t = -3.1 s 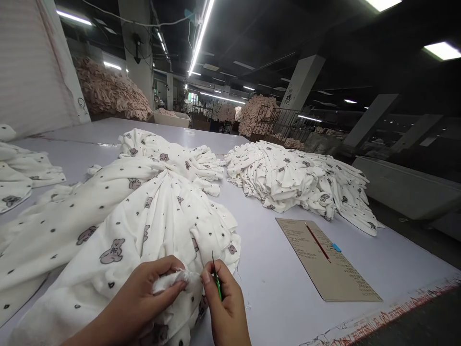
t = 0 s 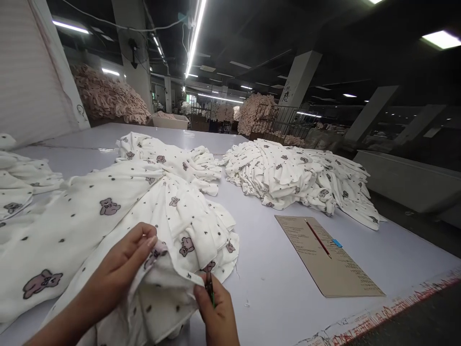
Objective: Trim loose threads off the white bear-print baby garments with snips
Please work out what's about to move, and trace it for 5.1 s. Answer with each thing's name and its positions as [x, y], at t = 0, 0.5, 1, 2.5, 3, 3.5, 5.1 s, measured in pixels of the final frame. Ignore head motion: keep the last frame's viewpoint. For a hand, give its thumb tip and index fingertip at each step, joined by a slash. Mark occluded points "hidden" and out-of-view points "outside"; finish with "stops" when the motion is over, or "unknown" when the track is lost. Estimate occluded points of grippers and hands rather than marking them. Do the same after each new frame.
green thread snips: [210, 288] [196, 276] [200, 291] [196, 300] hidden hidden [236, 300]
white bear-print baby garment: [144, 245] [140, 247] [138, 246] [138, 246] [138, 246] [138, 247] [128, 247]
left hand: [161, 240]/[157, 251] [171, 288]/[174, 296] [180, 267]/[175, 283] [178, 287]/[176, 297] [157, 303]/[176, 292] [160, 305]/[174, 294] [164, 333]/[176, 293]
right hand: [194, 283]/[188, 292] [180, 270]/[179, 278] [187, 283]/[186, 289] [184, 297]/[180, 315] unknown

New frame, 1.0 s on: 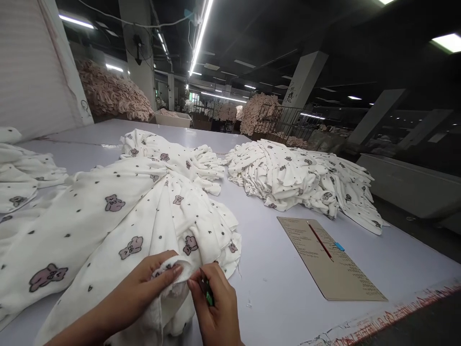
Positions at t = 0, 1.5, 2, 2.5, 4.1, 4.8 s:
green thread snips: [207, 291] [202, 300] hidden hidden [242, 301] [200, 303]
white bear-print baby garment: [148, 244] [147, 244] [147, 244] [147, 245] [136, 244] [136, 243]
left hand: [189, 266]/[184, 282] [186, 286]/[183, 296] [165, 301]/[184, 292] [168, 303]/[182, 293] [171, 331]/[182, 292] [164, 266]/[169, 267]
right hand: [194, 283]/[194, 288] [192, 296]/[187, 314] unknown

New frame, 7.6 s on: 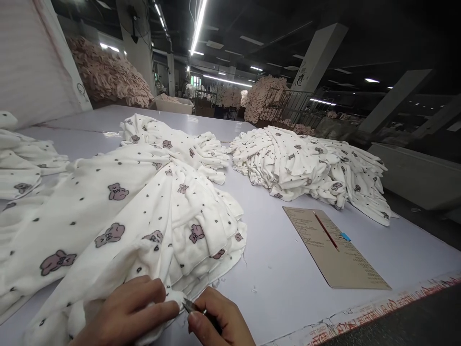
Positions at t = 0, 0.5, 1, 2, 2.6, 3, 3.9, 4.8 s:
green thread snips: [197, 312] [205, 309] [226, 293] [256, 271] [238, 273] [232, 290] [213, 286] [220, 297]
white bear-print baby garment: hidden hidden [168, 229] [178, 240] [182, 242] [179, 237] [175, 236] [175, 241]
right hand: [188, 313]/[188, 333] [200, 305]/[199, 329] [238, 231]/[233, 234] [249, 261]/[240, 262] [225, 261]/[217, 275] [209, 273]/[210, 271] [200, 282]/[198, 285] unknown

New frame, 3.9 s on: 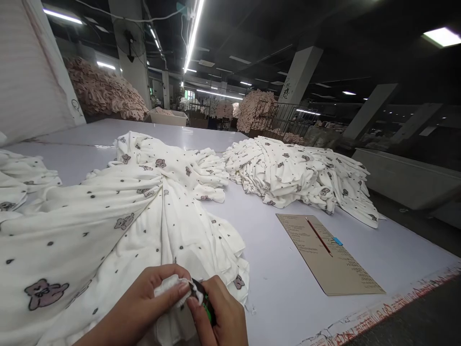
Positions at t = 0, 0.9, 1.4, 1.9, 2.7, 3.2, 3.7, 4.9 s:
green thread snips: [204, 301] [211, 311] [215, 317] [248, 288] [221, 287] [220, 290] [201, 313] [218, 276]
left hand: [189, 280]/[189, 286] [182, 307]/[194, 309] [181, 314]/[192, 319] [213, 315]/[222, 271] [175, 289]/[167, 275] [172, 284]/[183, 289] [164, 297]/[183, 300] [181, 268]/[171, 292]

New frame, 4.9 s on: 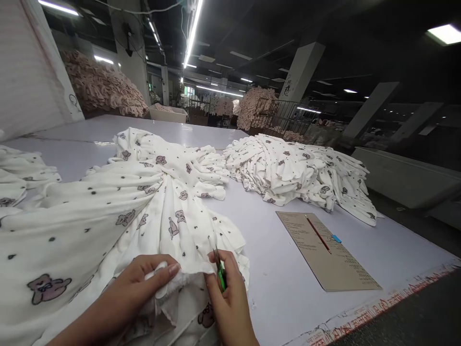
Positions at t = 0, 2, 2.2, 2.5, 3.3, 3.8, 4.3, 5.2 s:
green thread snips: [220, 272] [252, 282] [246, 281] [257, 290] [219, 276] [200, 305] [203, 303] [212, 289]
white bear-print baby garment: [164, 245] hidden [79, 229] stops
right hand: [209, 268]/[207, 261] [246, 279]/[242, 291] [238, 281]/[235, 293] [250, 286]/[246, 301] [209, 270]/[204, 271] [184, 310]/[188, 312] [181, 296]/[188, 291] [196, 276]/[197, 292]

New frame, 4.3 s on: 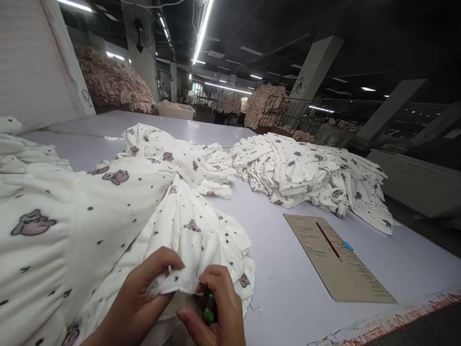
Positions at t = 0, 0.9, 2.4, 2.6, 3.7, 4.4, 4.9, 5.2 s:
green thread snips: [209, 308] [219, 294] [207, 303] [208, 299] [272, 277] [268, 287] [205, 312] [187, 299]
white bear-print baby garment: [179, 248] [181, 248] [178, 248] [177, 248] hidden [179, 251] [169, 248] [162, 247]
left hand: [169, 282]/[180, 272] [195, 274]/[198, 277] [190, 274]/[189, 272] [191, 277]/[191, 277] unknown
right hand: [186, 299]/[193, 293] [202, 279]/[203, 296] [194, 299]/[195, 306] [197, 293]/[195, 302] [265, 273]/[264, 293] [261, 281]/[258, 298] [170, 332]/[189, 290] [175, 288]/[172, 280]

